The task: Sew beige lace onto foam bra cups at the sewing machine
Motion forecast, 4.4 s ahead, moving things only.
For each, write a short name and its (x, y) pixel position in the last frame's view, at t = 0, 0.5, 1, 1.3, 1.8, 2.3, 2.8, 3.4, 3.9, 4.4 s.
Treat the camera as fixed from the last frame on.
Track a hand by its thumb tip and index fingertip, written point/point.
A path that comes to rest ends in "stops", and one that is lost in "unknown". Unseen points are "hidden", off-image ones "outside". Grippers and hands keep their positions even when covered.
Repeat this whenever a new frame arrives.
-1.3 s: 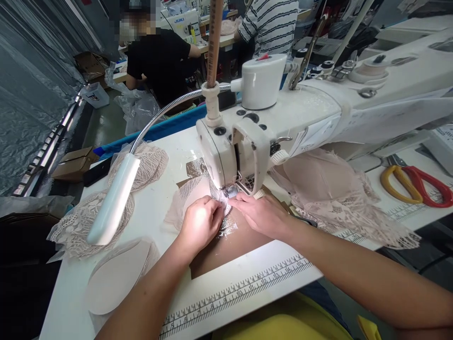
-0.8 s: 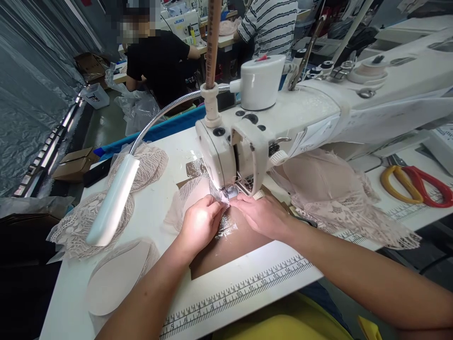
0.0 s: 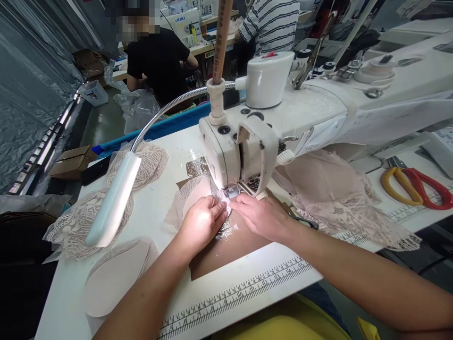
beige foam bra cup with lace: (195, 200) (195, 200) (194, 199) (192, 196) (184, 190) (175, 191) stops
beige foam bra cup with lace: (118, 278) (118, 278) (118, 278) (118, 278) (118, 278) (118, 278) (129, 326) (228, 252) (233, 241) (231, 241)
left hand: (228, 211)/(226, 207) (227, 213)/(226, 205) (228, 217)/(231, 211) (224, 212)/(227, 202) (213, 202)/(212, 190) (174, 215)/(174, 185) (117, 307)/(115, 299) (222, 226)/(221, 214) (215, 205)/(220, 199) (228, 224)/(230, 208)
right hand: (241, 209)/(231, 207) (240, 206)/(228, 202) (240, 211)/(232, 209) (241, 209)/(229, 204) (241, 209)/(228, 205) (239, 208)/(227, 205) (239, 210)/(228, 205) (241, 232)/(246, 238) (236, 215)/(236, 217) (237, 210)/(231, 207)

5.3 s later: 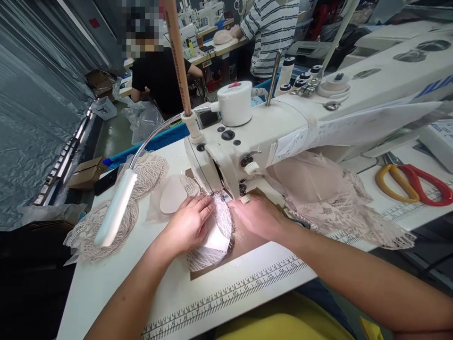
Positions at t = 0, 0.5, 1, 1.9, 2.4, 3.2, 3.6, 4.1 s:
beige foam bra cup with lace: (210, 233) (209, 235) (206, 232) (202, 229) (202, 225) (200, 216) stops
left hand: (209, 222)/(220, 208) (221, 227)/(223, 215) (217, 222)/(223, 213) (217, 222)/(226, 209) (216, 220)/(227, 207) (214, 221)/(217, 202) (215, 224)/(214, 225) (209, 222)/(210, 227)

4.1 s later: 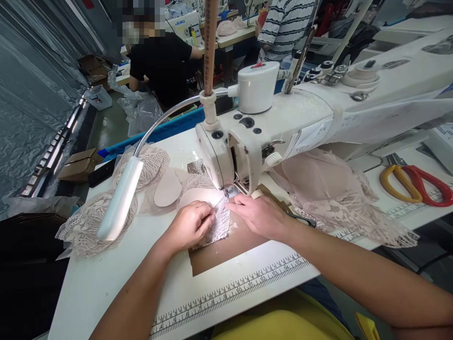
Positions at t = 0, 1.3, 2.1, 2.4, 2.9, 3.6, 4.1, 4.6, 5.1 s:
beige foam bra cup with lace: (202, 210) (202, 203) (201, 204) (201, 204) (202, 204) (200, 200) (195, 194) (192, 190) (192, 190)
left hand: (213, 217)/(213, 222) (220, 230)/(230, 218) (223, 229)/(231, 225) (223, 232)/(233, 226) (223, 227)/(231, 220) (224, 215)/(230, 203) (219, 210)/(228, 200) (218, 207)/(224, 196) (219, 207)/(222, 195)
right hand: (242, 209)/(229, 208) (245, 219)/(230, 222) (245, 219)/(231, 223) (246, 220)/(231, 222) (244, 224)/(236, 227) (244, 217)/(239, 219) (245, 208)/(231, 203) stops

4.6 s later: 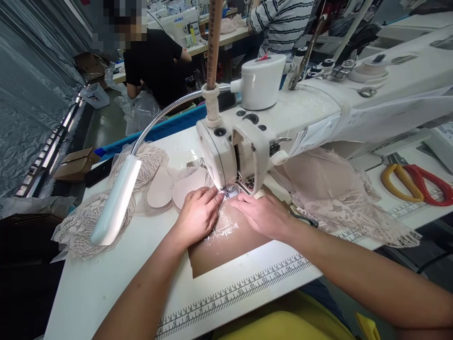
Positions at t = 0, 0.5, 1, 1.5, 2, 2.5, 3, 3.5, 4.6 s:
beige foam bra cup with lace: (192, 190) (192, 190) (209, 226) (215, 223) (214, 222) (205, 212) (199, 205) (194, 202) (215, 249)
small black thread snips: (306, 220) (306, 220) (306, 220) (306, 220) (306, 220) (306, 220) (306, 220) (306, 220) (272, 208)
left hand: (219, 207)/(225, 196) (220, 207)/(222, 194) (228, 227)/(228, 214) (231, 227)/(233, 206) (230, 223)/(232, 205) (224, 220)/(233, 208) (218, 212)/(228, 198) (216, 207)/(221, 193) (208, 226)/(201, 200)
right hand: (245, 207)/(232, 205) (244, 207)/(232, 205) (249, 204)/(237, 204) (244, 213)/(239, 215) (241, 221)/(251, 226) (241, 217)/(244, 220) (236, 212)/(231, 209) (237, 210)/(228, 205) (291, 217)/(273, 206)

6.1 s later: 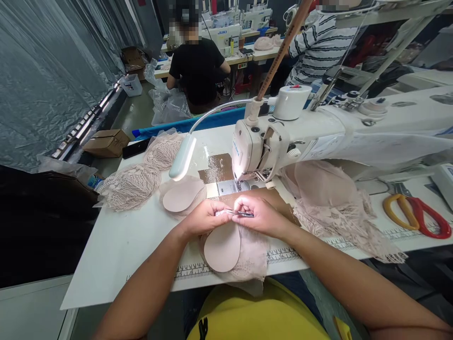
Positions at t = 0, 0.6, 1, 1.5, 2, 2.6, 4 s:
beige foam bra cup with lace: (230, 246) (231, 216) (237, 223) (230, 213) (226, 208) (223, 204) (235, 241)
small black thread snips: (241, 213) (253, 204) (249, 205) (248, 204) (248, 206) (247, 205) (247, 210)
left hand: (234, 218)/(233, 221) (225, 186)/(225, 187) (239, 206)/(240, 196) (234, 203)/(239, 188) (230, 197)/(239, 191) (234, 202)/(239, 192) (219, 222)/(214, 205)
right hand: (235, 216)/(238, 213) (252, 205)/(256, 211) (251, 206)/(241, 199) (251, 205)/(244, 199) (250, 208)/(244, 206) (250, 206)/(243, 202) (244, 213)/(231, 199)

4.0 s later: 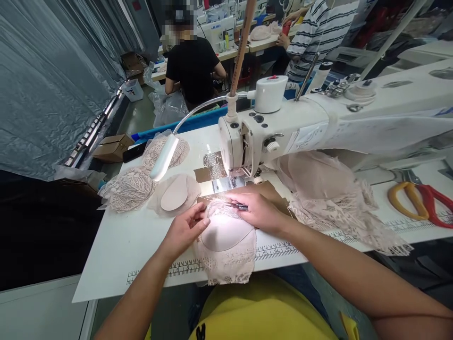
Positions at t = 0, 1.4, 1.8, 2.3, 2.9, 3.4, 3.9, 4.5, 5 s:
beige foam bra cup with lace: (176, 194) (176, 194) (191, 207) (203, 220) (214, 237) (213, 234) (211, 234) (212, 237) (213, 241)
beige foam bra cup with lace: (226, 237) (233, 241) (257, 248) stops
small black thread snips: (238, 206) (247, 203) (248, 223) (226, 199) (222, 201) (224, 200) (225, 200) (223, 202) (223, 204)
left hand: (210, 219)/(208, 203) (215, 209)/(213, 210) (198, 189)/(195, 190) (202, 193)/(201, 201) (214, 211)/(208, 208) (215, 208)/(212, 206) (214, 205)/(217, 205) (215, 207)/(217, 211) (218, 211)/(214, 218)
right hand: (237, 209)/(223, 196) (237, 208)/(233, 197) (255, 222)/(252, 227) (219, 207)/(220, 202) (213, 208)/(221, 207) (215, 203)/(216, 205) (220, 203)/(215, 199) (219, 204)/(217, 205) (216, 204)/(215, 208)

